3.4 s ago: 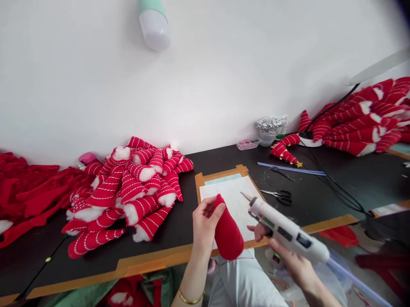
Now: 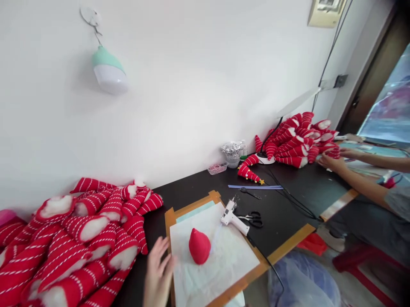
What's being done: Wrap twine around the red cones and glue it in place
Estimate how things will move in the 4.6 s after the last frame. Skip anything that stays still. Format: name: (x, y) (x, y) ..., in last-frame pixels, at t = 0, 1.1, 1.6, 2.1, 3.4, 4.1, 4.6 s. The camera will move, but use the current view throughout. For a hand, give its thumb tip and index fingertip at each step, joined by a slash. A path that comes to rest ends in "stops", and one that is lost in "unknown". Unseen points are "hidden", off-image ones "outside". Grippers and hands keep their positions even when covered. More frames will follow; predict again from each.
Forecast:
red stuffed fabric cone: (199, 246) (199, 246) (199, 246) (199, 246) (199, 246) (199, 246) (204, 263)
red and white twine: hidden outside outside outside (197, 279) (199, 267) (176, 302)
left hand: (171, 252)/(161, 239) outside unknown

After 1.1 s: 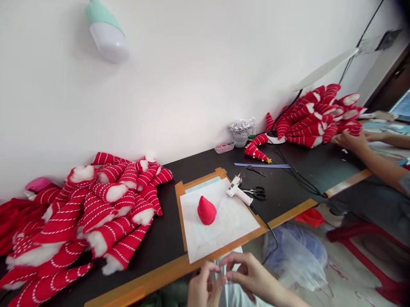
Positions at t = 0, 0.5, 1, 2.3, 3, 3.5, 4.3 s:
red stuffed fabric cone: (206, 211) (206, 211) (206, 211) (206, 211) (206, 211) (210, 223) (219, 245)
red and white twine: (221, 275) (187, 257) (207, 261) (204, 234) (205, 226) (187, 246) (189, 247)
right hand: (222, 278)/(222, 274) (264, 209)/(269, 223) (212, 256)/(219, 264) (211, 232)/(208, 237) (207, 225)/(207, 231) (199, 208)/(197, 206) (202, 227)/(196, 219)

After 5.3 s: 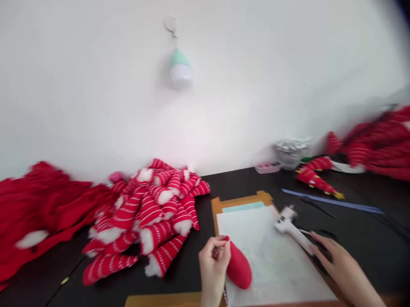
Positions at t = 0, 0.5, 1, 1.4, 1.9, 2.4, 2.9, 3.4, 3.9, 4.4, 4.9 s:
red stuffed fabric cone: (238, 264) (235, 272) (257, 274) (265, 284) (265, 281) (264, 281) (264, 282) stops
white hot glue gun: (293, 229) (305, 250) (329, 291) (317, 300) (315, 294) (313, 293) (313, 294) (314, 299) stops
red and white twine: (225, 292) outside (234, 303) (247, 301) (246, 297) stops
left hand: (230, 241)/(227, 250) (229, 247)/(226, 253) (242, 242)/(239, 250) (253, 245)/(248, 251) stops

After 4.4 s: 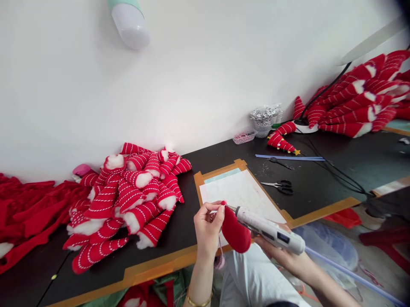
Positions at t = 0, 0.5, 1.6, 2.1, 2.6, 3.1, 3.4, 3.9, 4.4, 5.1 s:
red stuffed fabric cone: (236, 231) (235, 231) (223, 246) (225, 245) (227, 243) (229, 242) (225, 234) (211, 224) (205, 212) (212, 197)
white hot glue gun: (268, 230) (270, 230) (245, 186) (249, 190) stops
red and white twine: (220, 244) (220, 244) (210, 269) (211, 248) (213, 231) (214, 217) (222, 194) (231, 212) (226, 231) (221, 223)
left hand: (223, 206)/(221, 212) (223, 206)/(221, 212) (215, 221)/(211, 230) unknown
right hand: (253, 238)/(264, 248) (254, 236)/(263, 248) (250, 191)/(247, 185) unknown

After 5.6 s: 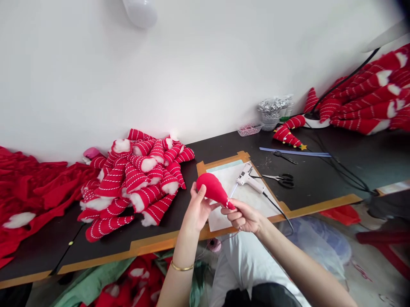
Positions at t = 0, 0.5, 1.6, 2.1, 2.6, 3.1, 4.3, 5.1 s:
red stuffed fabric cone: (214, 189) (207, 190) (206, 190) (204, 188) (202, 186) (205, 182) (207, 185) (210, 185)
red and white twine: (229, 205) (220, 212) (217, 207) (217, 206) (216, 203) (219, 197) (214, 201) (218, 200)
left hand: (207, 185)/(201, 178) (213, 185)/(196, 175) (195, 178)/(208, 174) unknown
right hand: (227, 200)/(230, 209) (215, 210)/(220, 215) (218, 206)/(218, 211) (216, 205)/(218, 210) (217, 202)/(221, 209) (214, 200)/(217, 202) (215, 199)/(219, 205) (214, 202)/(219, 202)

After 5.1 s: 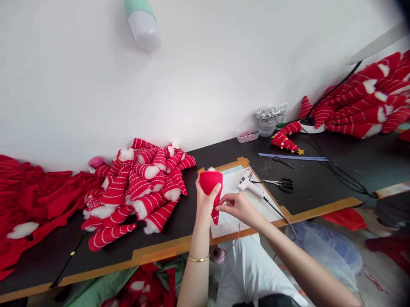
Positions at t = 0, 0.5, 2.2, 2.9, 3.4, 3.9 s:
left hand: (218, 183)/(203, 175) (207, 179)/(216, 180) (210, 183)/(212, 181) (203, 182)/(213, 181) (213, 181)/(204, 177) (215, 182)/(209, 179)
right hand: (216, 207)/(221, 207) (221, 203)/(225, 204) (222, 204)/(225, 208) (222, 201)/(224, 205) (223, 207)/(228, 209) (226, 201)/(228, 207)

